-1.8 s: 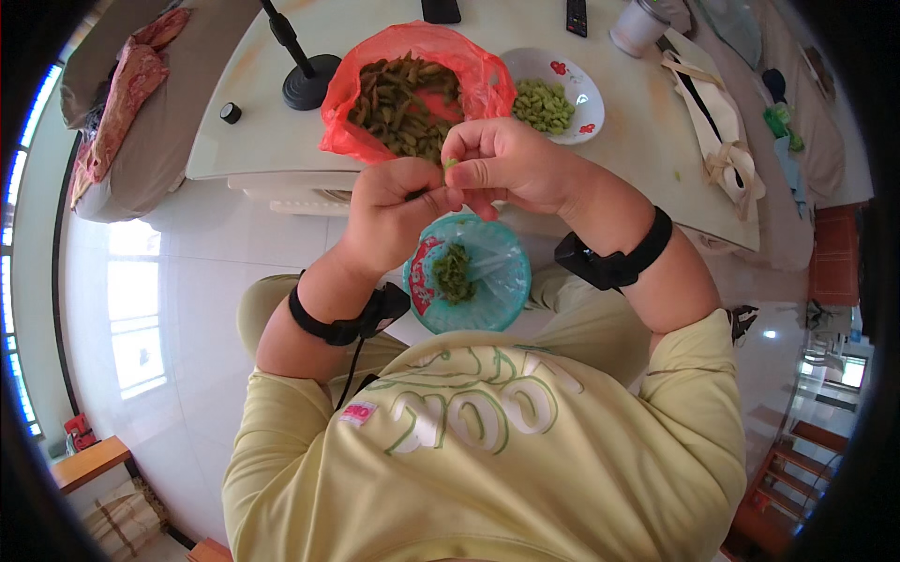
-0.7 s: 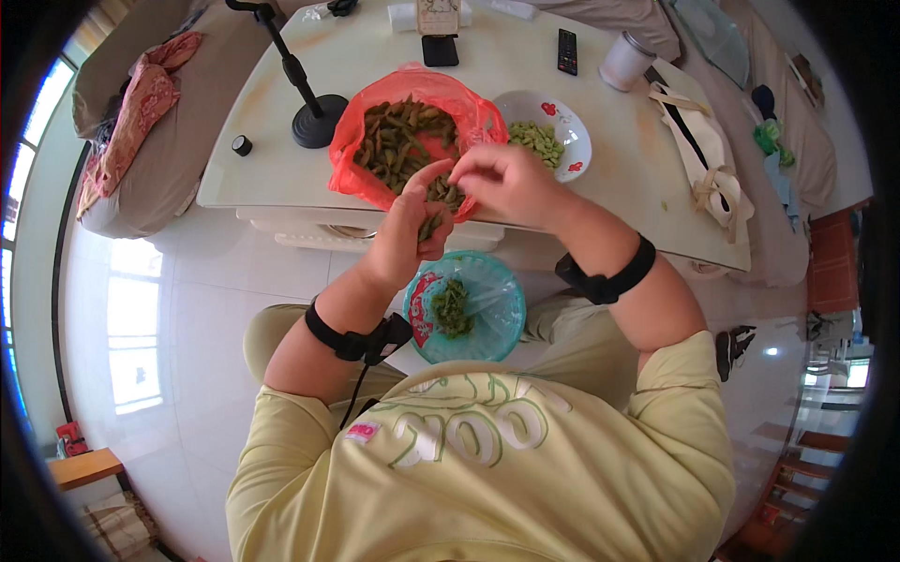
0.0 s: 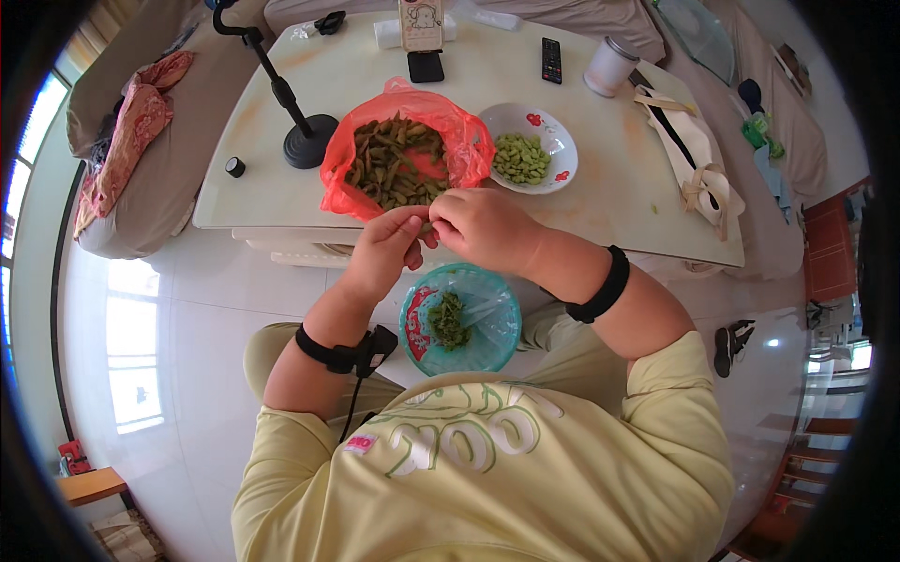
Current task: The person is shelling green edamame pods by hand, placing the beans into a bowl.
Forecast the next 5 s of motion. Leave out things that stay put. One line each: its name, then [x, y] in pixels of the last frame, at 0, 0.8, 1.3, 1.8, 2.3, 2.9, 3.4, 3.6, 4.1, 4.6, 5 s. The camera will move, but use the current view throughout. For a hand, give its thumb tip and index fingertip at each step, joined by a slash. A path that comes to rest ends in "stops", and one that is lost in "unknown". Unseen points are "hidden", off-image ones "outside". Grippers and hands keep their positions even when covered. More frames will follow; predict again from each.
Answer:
green edamame pod: [426, 228] [426, 250] [411, 198] [437, 219] [442, 238] [449, 243] [435, 233] [437, 229] [430, 245] [447, 268] hidden
left hand: [415, 212]/[435, 213] [432, 259]/[431, 249] [403, 203]/[415, 201] [422, 226]/[430, 208] [426, 243]/[431, 228] [424, 250]/[441, 239] [423, 241]/[433, 254] [426, 240]/[432, 254] [425, 244]/[433, 255] [442, 265]/[432, 270] [453, 283]/[478, 253]
right hand: [439, 226]/[443, 217] [443, 247]/[446, 241] [466, 297]/[456, 296] [428, 227]/[452, 207] [435, 248]/[448, 228] [436, 253]/[453, 230] [435, 240]/[441, 230] [433, 236]/[437, 222] [432, 238]/[437, 235] [482, 184]/[469, 180] [519, 134]/[510, 134]

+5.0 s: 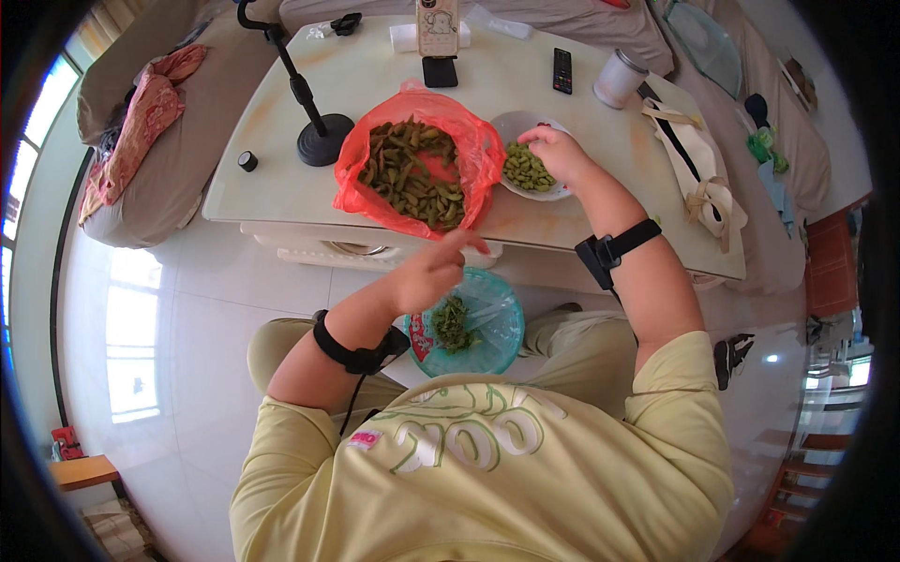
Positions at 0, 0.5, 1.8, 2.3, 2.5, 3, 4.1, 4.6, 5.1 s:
green edamame pod: hidden [433, 244] [407, 214] [432, 238] [430, 236] [437, 229] [436, 258] [448, 259] hidden
left hand: [461, 284]/[486, 255] [421, 249]/[446, 183] [389, 207]/[405, 210] [418, 237]/[437, 232] [415, 234]/[431, 232] [420, 215]/[436, 216] [425, 239]/[435, 241] [443, 241]/[450, 254] [467, 321]/[463, 316]
right hand: [528, 142]/[520, 141] [449, 247]/[446, 236] [476, 309]/[459, 313] [438, 252]/[420, 233] [438, 244]/[417, 227] [433, 239]/[424, 210] [433, 264]/[430, 245] [461, 251]/[472, 235] [529, 139]/[528, 138]

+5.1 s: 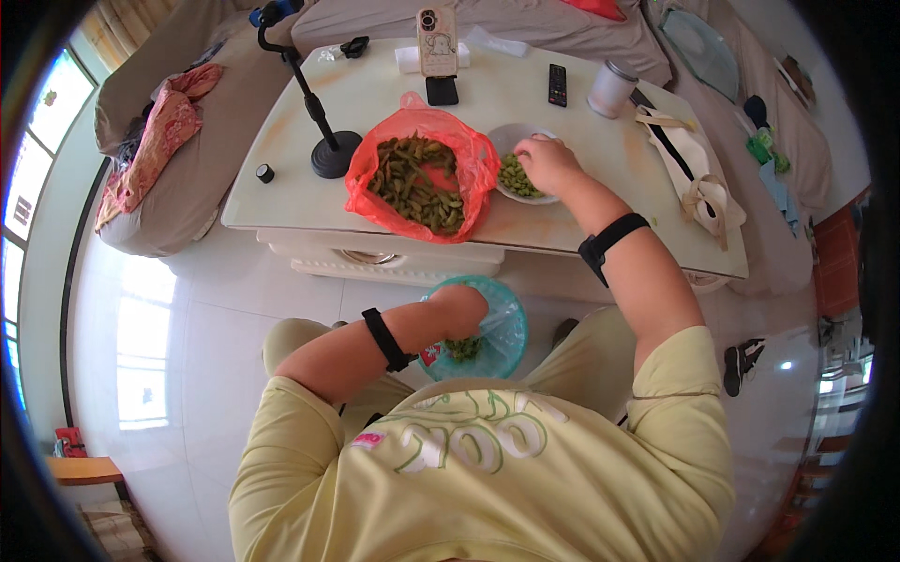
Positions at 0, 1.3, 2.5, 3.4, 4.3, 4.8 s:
handful of edamame pods: hidden [417, 179] outside [387, 52] outside outside
left hand: [469, 325]/[466, 320] [377, 166]/[385, 162] outside outside outside outside/[529, 22]
right hand: [522, 150]/[522, 149] [423, 179]/[421, 172] outside outside outside outside

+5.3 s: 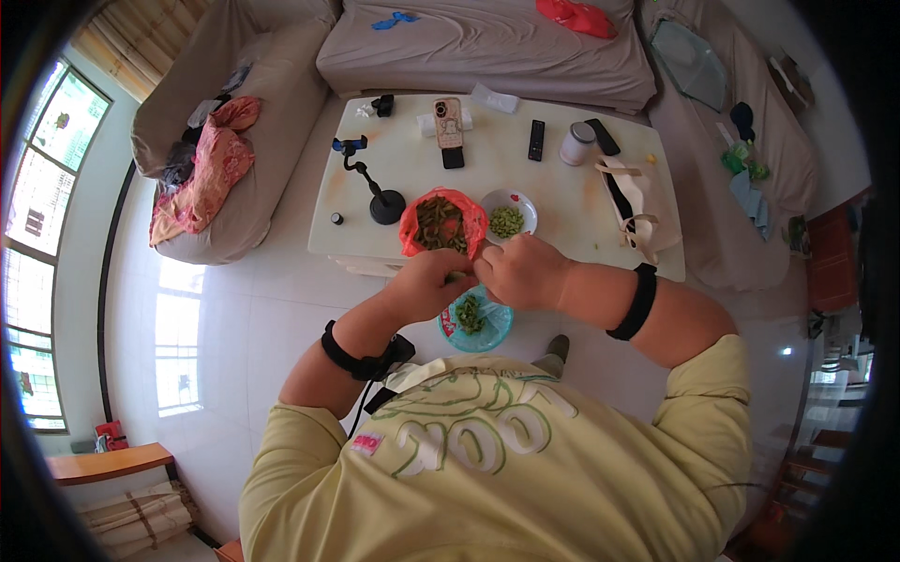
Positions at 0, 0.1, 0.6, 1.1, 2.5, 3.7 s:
handful of edamame pods: [453, 277] hidden hidden hidden [440, 245] [438, 248]
green edamame pod: [471, 271] [470, 278] hidden hidden [478, 237] [460, 246]
left hand: [471, 281]/[474, 271] [469, 287]/[475, 275] [465, 285]/[464, 278] [472, 274]/[466, 270] [472, 245]/[477, 244] [471, 251]/[468, 252]
right hand: [489, 277]/[497, 267] [483, 280]/[494, 275] [480, 296]/[482, 296] [490, 306]/[495, 303] [487, 230]/[486, 228] [466, 235]/[476, 237]

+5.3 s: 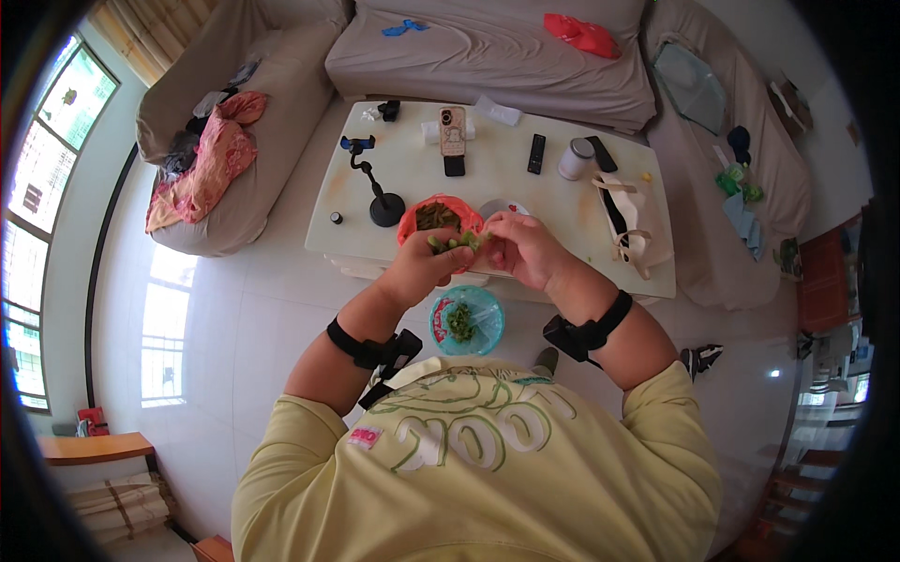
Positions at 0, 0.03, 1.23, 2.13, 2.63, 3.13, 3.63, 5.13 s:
handful of edamame pods: [437, 244] [437, 243] [430, 234] [425, 230] [425, 232] [419, 226] [423, 229] [465, 287]
green edamame pod: [468, 240] [467, 239] [454, 233] [452, 227] [457, 229] [447, 220] [450, 228] [469, 281]
left hand: [468, 247]/[469, 249] [467, 245]/[468, 247] [458, 237]/[459, 237] [458, 234]/[458, 235] [458, 237]/[459, 235] [451, 228]/[448, 227] [452, 236]/[456, 227] [467, 295]/[470, 296]
right hand: [493, 220]/[487, 224] [497, 217]/[492, 221] [472, 245]/[465, 229] [467, 235]/[463, 228] [490, 214]/[484, 218] [476, 219]/[483, 240] [461, 257]/[452, 237] [521, 196]/[518, 200]

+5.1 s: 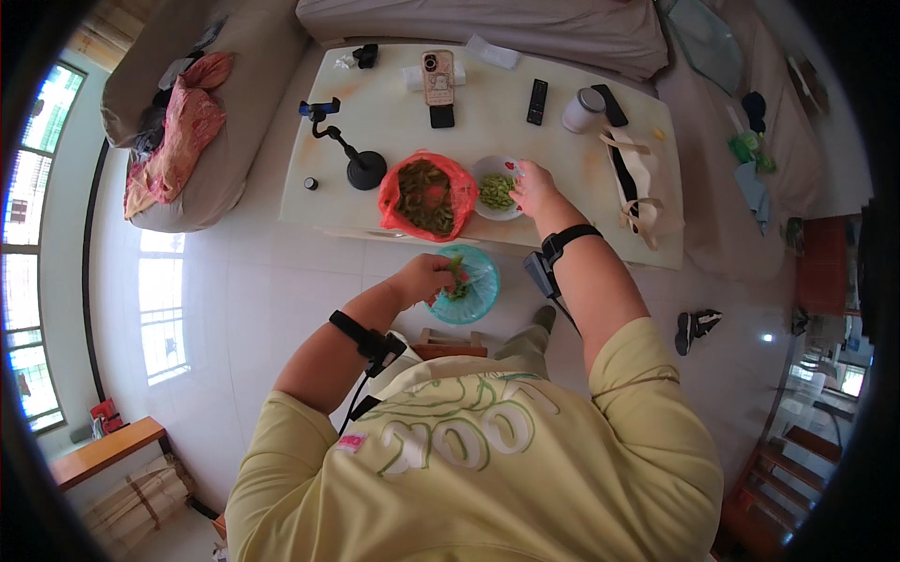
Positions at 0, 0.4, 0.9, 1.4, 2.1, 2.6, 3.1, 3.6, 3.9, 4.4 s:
handful of edamame pods: [453, 270] [441, 268] [438, 230] [434, 257] [416, 245] [400, 234] [408, 253] [416, 276] hidden hidden
green edamame pod: hidden [455, 238] [455, 227] [448, 256] [454, 273] [425, 230] [432, 252] [435, 272] [445, 275] [441, 285]
left hand: [455, 280]/[458, 280] [452, 251]/[467, 258] [448, 231]/[453, 227] [458, 263]/[455, 252] [443, 282]/[449, 276] [420, 237]/[423, 231] [422, 251]/[420, 260] [441, 278]/[448, 276] [444, 279]/[451, 268] [445, 292]/[450, 287]
right hand: [518, 156]/[515, 160] [478, 178]/[470, 177] [469, 236]/[470, 230] [467, 261]/[468, 246] [463, 265]/[467, 272] [456, 295]/[455, 292] [469, 275]/[459, 262] [451, 284]/[460, 271] [455, 291]/[473, 279] [451, 300]/[474, 293]

